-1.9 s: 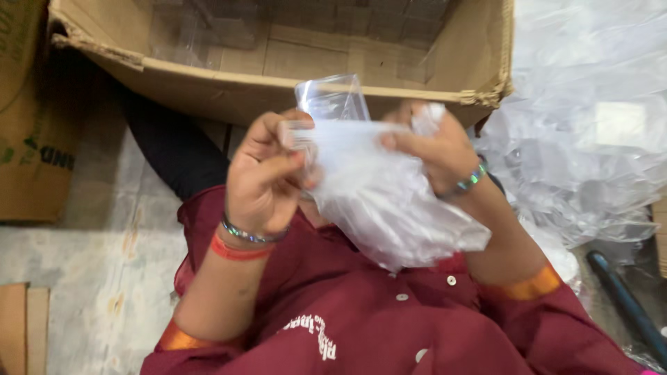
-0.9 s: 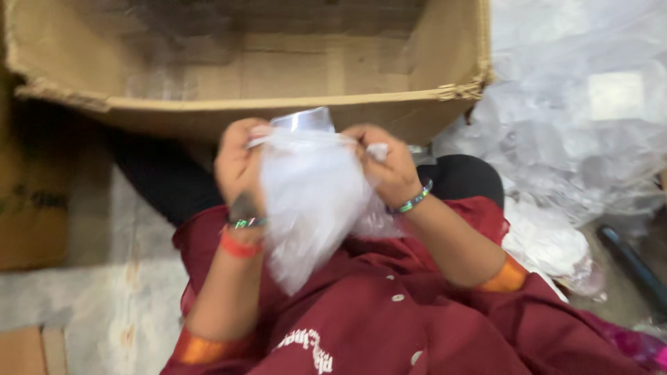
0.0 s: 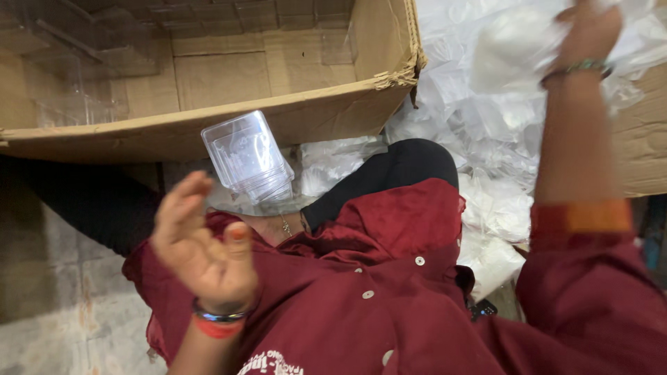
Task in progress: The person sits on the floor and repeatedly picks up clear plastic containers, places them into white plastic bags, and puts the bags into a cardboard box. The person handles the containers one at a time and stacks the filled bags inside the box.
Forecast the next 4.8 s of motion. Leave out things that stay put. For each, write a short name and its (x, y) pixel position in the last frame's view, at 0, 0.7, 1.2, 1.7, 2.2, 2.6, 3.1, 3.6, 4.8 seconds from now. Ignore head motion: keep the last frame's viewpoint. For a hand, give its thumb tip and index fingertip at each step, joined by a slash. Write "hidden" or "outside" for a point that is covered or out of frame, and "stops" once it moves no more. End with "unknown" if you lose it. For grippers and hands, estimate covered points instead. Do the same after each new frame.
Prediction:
thin white plastic bag: hidden (329, 242) (314, 244) (277, 201) (252, 181) (264, 159) (320, 244) hidden hidden
bunch of white plastic bags: hidden hidden hidden hidden hidden (308, 212) (365, 265) hidden hidden
clear plastic container: (242, 149) (242, 149) (242, 149) (242, 149) (240, 164) (256, 159) (317, 235) hidden hidden
left hand: (247, 221)/(200, 200) (301, 212)/(297, 210) (294, 218)/(291, 217) (187, 176)/(183, 169) (205, 158)/(197, 135) (215, 155)/(212, 144) (276, 200)/(281, 196) (266, 196)/(229, 179) (321, 261)/(269, 211)
right hand: outside (332, 210)/(331, 210) (318, 209)/(318, 208) (294, 150)/(301, 143) (286, 149)/(273, 131) (304, 128)/(293, 128) (346, 233)/(325, 220) unknown

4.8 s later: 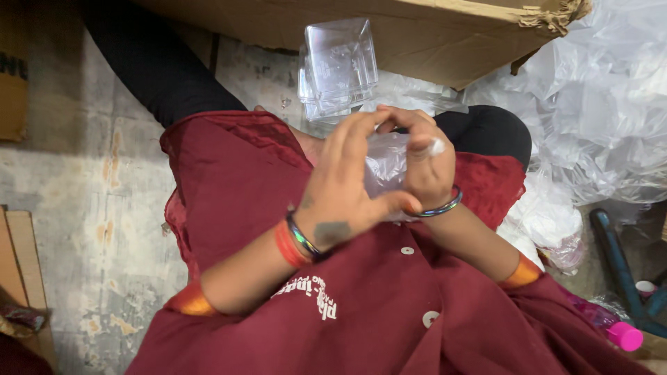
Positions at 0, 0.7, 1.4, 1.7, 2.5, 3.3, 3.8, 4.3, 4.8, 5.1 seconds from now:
thin white plastic bag: (386, 167) (378, 179) (368, 181) (378, 177) (353, 106) (349, 151) (583, 61) hidden hidden hidden
thin white plastic bag: hidden hidden hidden hidden hidden hidden hidden (496, 61) (393, 134) (374, 139)
bunch of white plastic bags: hidden hidden hidden (417, 223) hidden (396, 224) hidden hidden hidden hidden
clear plastic container: (340, 59) (340, 59) (340, 59) (340, 59) (346, 75) (355, 132) (567, 70) hidden hidden hidden
left hand: (404, 196)/(374, 122) (364, 147)/(361, 122) (349, 130)/(348, 134) (325, 113)/(339, 130) (305, 57)/(299, 40) (308, 76)/(317, 73) (366, 107)/(338, 63) (419, 157)/(404, 96) (381, 162)/(367, 144) (379, 162)/(349, 113)
right hand: (419, 135)/(386, 112) (420, 112)/(378, 112) (404, 129)/(385, 137) (419, 135)/(400, 148) (382, 67)/(384, 35) (399, 150)/(375, 152) outside (485, 114)/(482, 107) (404, 121)/(401, 110) (394, 126)/(386, 121)

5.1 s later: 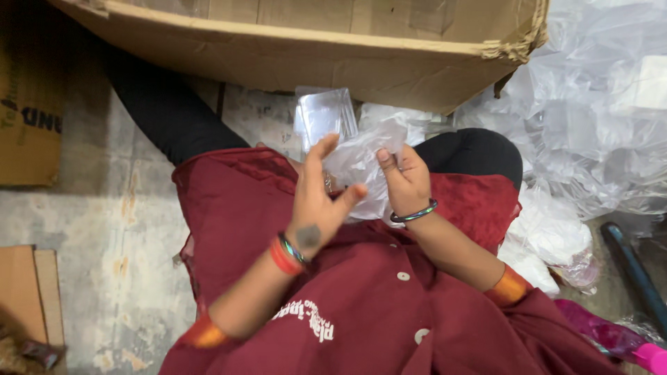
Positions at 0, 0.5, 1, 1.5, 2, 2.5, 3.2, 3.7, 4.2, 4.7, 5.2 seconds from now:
thin white plastic bag: (365, 167) (369, 174) (383, 172) (365, 198) (323, 196) (332, 142) (319, 167) (497, 94) hidden hidden hidden
thin white plastic bag: hidden hidden hidden hidden hidden hidden hidden hidden (478, 108) (378, 175) (353, 175)
bunch of white plastic bags: hidden hidden hidden hidden (387, 205) (421, 121) (368, 199) (489, 178) (463, 188) (434, 198) (403, 210)
clear plastic container: (326, 117) (326, 117) (326, 117) (326, 117) (326, 117) (327, 123) (320, 149) (493, 80) hidden hidden hidden
left hand: (365, 187)/(334, 144) (328, 144)/(329, 143) (357, 169)/(353, 161) (352, 171)/(346, 170) (281, 132)/(285, 136) (296, 125)/(292, 99) (286, 112)/(290, 112) (334, 137)/(315, 113) (332, 141)/(314, 108) (347, 160)/(347, 161) (318, 136)/(330, 140)
right hand: (382, 153)/(375, 149) (412, 154)/(407, 154) (415, 160)/(400, 149) (375, 169)/(375, 170) (355, 167)/(361, 162) (363, 119)/(356, 99) (352, 141)/(357, 161) (542, 96)/(521, 89) (494, 81)/(495, 51) (398, 152)/(387, 154) (366, 175)/(381, 170)

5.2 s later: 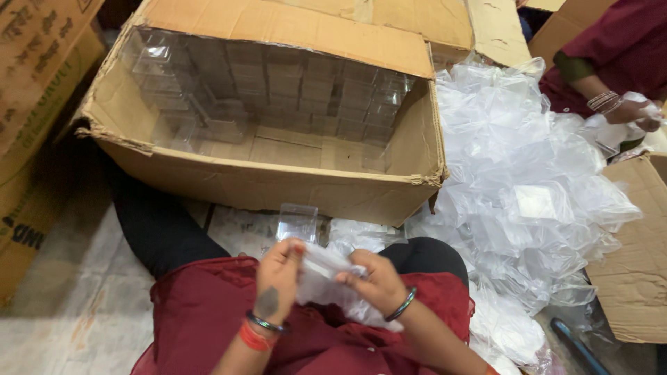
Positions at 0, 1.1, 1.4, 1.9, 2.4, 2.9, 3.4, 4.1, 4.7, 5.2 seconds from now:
thin white plastic bag: (328, 279) (355, 313) (358, 311) (341, 307) (366, 250) (337, 261) (323, 236) (345, 315) (297, 236) (283, 251)
bunch of white plastic bags: (375, 310) hidden hidden hidden (381, 320) (382, 323) (386, 327) hidden hidden hidden
clear plastic container: (297, 226) (297, 226) (297, 226) (297, 226) (297, 226) (297, 226) (297, 226) (297, 226) (298, 233) (285, 247)
left hand: (298, 245)/(308, 248) (323, 269)/(326, 260) (327, 267)/(328, 259) (328, 260)/(323, 251) (321, 249)/(320, 244) (319, 240)/(318, 233) (295, 229)/(297, 232) (301, 250)/(309, 259) (276, 225)/(273, 213) (259, 246)/(266, 225)
right hand: (340, 278)/(353, 274) (356, 285)/(368, 277) (362, 269)/(360, 265) (370, 260)/(369, 254) (361, 272)/(359, 264) (360, 270)/(357, 269) (364, 258)/(362, 263) (361, 251)/(339, 272) (319, 230)/(321, 212) (311, 242)/(308, 229)

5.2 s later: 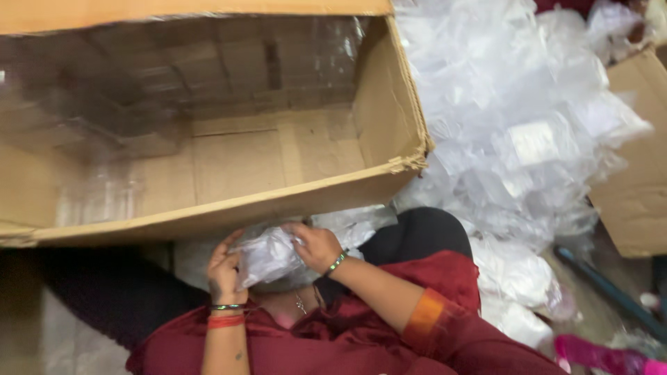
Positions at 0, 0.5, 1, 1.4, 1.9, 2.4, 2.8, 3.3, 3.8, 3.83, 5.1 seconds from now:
thin white plastic bag: (268, 257) (266, 277) (432, 160) hidden hidden hidden hidden hidden hidden hidden hidden
thin white plastic bag: hidden hidden hidden hidden (363, 257) (288, 258) (307, 275) (317, 286) (318, 283) (318, 283) (291, 259)
bunch of white plastic bags: hidden (333, 290) (451, 233) (426, 248) (391, 269) (352, 292) (352, 301) (359, 300) (353, 303) (354, 303) (340, 286)
clear plastic container: (268, 255) (268, 272) (430, 159) hidden hidden hidden hidden hidden hidden hidden hidden
left hand: (241, 257)/(241, 232) (231, 247)/(234, 247) (280, 274)/(268, 252) (272, 278)/(263, 264) (343, 273)/(318, 239) (284, 268)/(273, 265) (307, 260)/(292, 246) (295, 257)/(287, 251) (284, 249)/(288, 255) (285, 249)/(289, 255) (255, 265)/(254, 258)
right hand: (295, 241)/(287, 227) (288, 242)/(287, 238) (460, 152)/(445, 150) (481, 73)/(472, 73) (365, 242)/(366, 201) (317, 236)/(310, 232) (308, 251)/(304, 248) (310, 246)/(304, 242) (310, 239)/(308, 241) (310, 238)/(309, 242) (322, 217)/(324, 227)

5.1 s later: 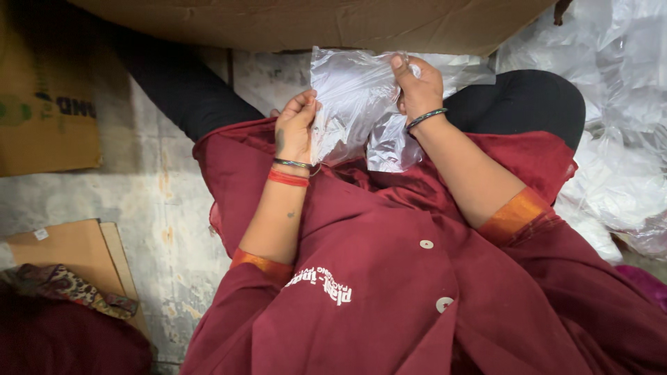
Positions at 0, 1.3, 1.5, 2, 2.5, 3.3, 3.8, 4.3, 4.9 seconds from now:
thin white plastic bag: (349, 102) (350, 108) (369, 78) (346, 76) (342, 98) (362, 69) (357, 170) (340, 103) (348, 108)
bunch of white plastic bags: (394, 144) (393, 156) (394, 143) (404, 148) (392, 160) (398, 134) (392, 142) (387, 147) (391, 149)
clear plastic container: (335, 87) (335, 87) (335, 87) (335, 87) (335, 87) (335, 87) (335, 87) (342, 107) (347, 106)
left hand: (311, 101)/(312, 92) (320, 74)/(326, 82) (352, 115)/(348, 93) (320, 91)/(322, 85) (336, 100)/(333, 93) (320, 92)/(314, 84) (305, 101)/(317, 102) (313, 88)/(306, 72) (320, 94)/(320, 74)
right hand: (397, 56)/(396, 72) (379, 78)/(377, 88) (414, 61)/(405, 60) (402, 76)/(401, 73) (362, 106)/(364, 98) (389, 86)/(401, 68) (374, 109)/(366, 125) (370, 84)/(367, 68) (374, 97)/(365, 82)

